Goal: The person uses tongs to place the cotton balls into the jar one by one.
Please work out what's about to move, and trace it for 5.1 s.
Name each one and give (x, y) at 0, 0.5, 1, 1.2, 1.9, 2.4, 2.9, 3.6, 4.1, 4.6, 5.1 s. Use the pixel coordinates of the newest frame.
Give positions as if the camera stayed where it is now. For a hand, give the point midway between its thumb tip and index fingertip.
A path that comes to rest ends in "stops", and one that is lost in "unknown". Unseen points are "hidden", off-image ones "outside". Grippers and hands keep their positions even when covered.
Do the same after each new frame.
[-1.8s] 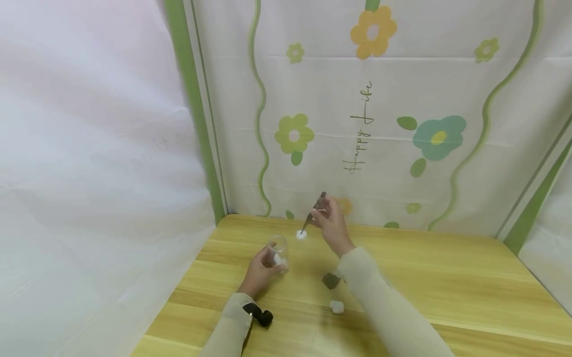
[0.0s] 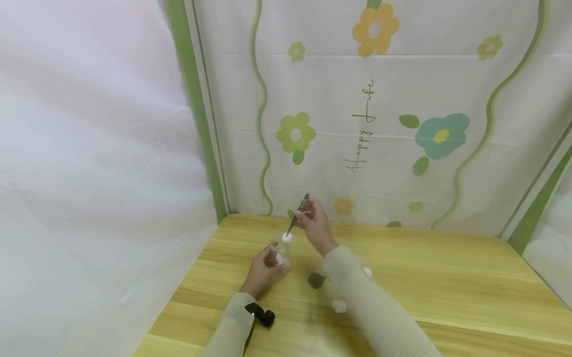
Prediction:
metal tweezers: (298, 214) (295, 215) (293, 217) (292, 218) (294, 223) (294, 221) (295, 221) (298, 219) (302, 220) (309, 221) (316, 229)
white cotton ball: (287, 238) (284, 238) (282, 240) (281, 241) (282, 245) (283, 256) stops
right hand: (298, 209) (295, 210) (293, 212) (292, 214) (294, 218) (294, 217) (295, 216) (298, 212) (302, 213) (310, 215) (317, 222)

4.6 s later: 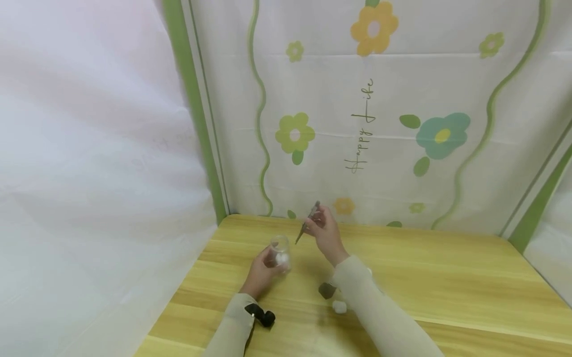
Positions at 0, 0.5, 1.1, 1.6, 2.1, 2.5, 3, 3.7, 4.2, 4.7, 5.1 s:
metal tweezers: (307, 222) (314, 230) (321, 234) (331, 236) (339, 240) (340, 242) (346, 243) (357, 243) (359, 243) (355, 247) (354, 247)
right hand: (308, 216) (315, 223) (323, 227) (333, 230) (340, 233) (343, 235) (351, 236) (363, 236) (363, 239) (359, 241) (358, 243)

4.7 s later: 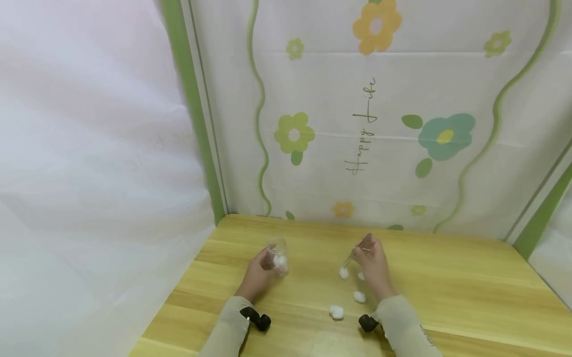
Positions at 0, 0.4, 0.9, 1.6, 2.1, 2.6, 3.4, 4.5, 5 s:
metal tweezers: (357, 251) (356, 251) (355, 252) (355, 255) (359, 252) (360, 253) (359, 249) (351, 240) (348, 235)
white cotton ball: (344, 273) (344, 273) (345, 273) (344, 273) (347, 273) (347, 275) (347, 270) (339, 260) (336, 255)
right hand: (361, 245) (360, 246) (357, 249) (358, 252) (362, 248) (363, 248) (363, 244) (357, 233) (354, 228)

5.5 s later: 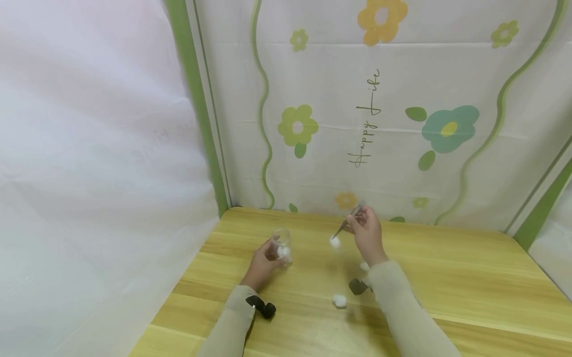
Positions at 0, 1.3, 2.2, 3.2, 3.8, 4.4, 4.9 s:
metal tweezers: (348, 221) (332, 210) (320, 205) (306, 205) (302, 207) (297, 213) (296, 217)
white cotton ball: (335, 242) (319, 232) (307, 228) (295, 230) (289, 231) (283, 235) (281, 239)
right hand: (352, 214) (335, 203) (322, 199) (307, 201) (302, 203) (299, 208) (297, 212)

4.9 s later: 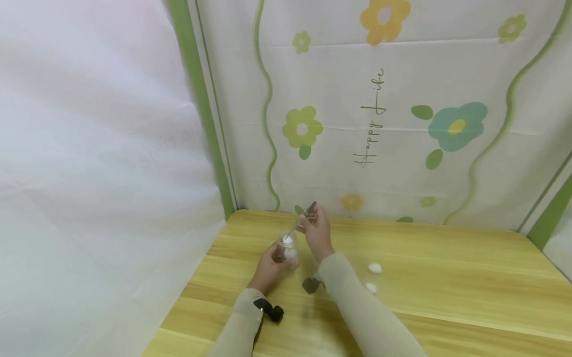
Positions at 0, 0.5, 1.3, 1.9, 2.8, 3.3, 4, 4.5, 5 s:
metal tweezers: (301, 219) (301, 223) (302, 225) (303, 223) (308, 220) (312, 222) (320, 222) (325, 227) (330, 229)
white cotton ball: (287, 241) (288, 245) (291, 253) stops
right hand: (302, 214) (303, 218) (303, 220) (304, 219) (311, 215) (317, 214) (324, 215) (329, 219) (334, 222)

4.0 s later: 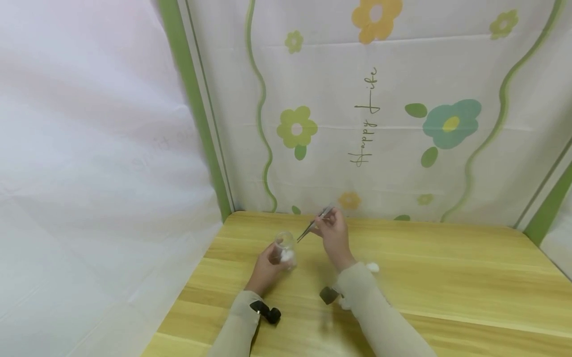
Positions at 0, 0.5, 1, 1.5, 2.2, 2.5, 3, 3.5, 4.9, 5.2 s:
metal tweezers: (315, 223) (320, 227) (326, 229) (332, 233) (336, 238) (341, 241) (344, 246) (347, 254) (353, 269) (352, 268)
right hand: (319, 215) (324, 220) (329, 222) (335, 227) (341, 230) (344, 233) (347, 238) (350, 246) (354, 259) (352, 259)

